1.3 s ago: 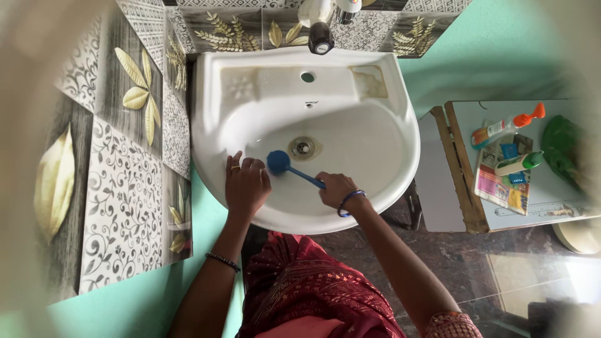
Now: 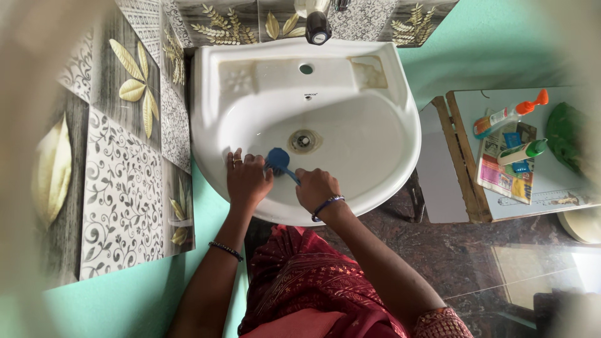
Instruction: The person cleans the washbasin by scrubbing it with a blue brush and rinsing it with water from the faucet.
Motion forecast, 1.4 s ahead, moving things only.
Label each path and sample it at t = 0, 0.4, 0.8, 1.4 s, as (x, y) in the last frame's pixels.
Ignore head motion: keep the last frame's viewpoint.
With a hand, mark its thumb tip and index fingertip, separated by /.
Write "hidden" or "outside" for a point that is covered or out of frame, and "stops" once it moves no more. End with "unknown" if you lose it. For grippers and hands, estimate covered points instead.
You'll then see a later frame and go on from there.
blue scrub brush: (283, 166) (277, 166) (276, 163) (284, 150)
right hand: (302, 185)/(302, 179) (294, 183)/(296, 180) (289, 186)/(292, 180) (292, 172)/(295, 170)

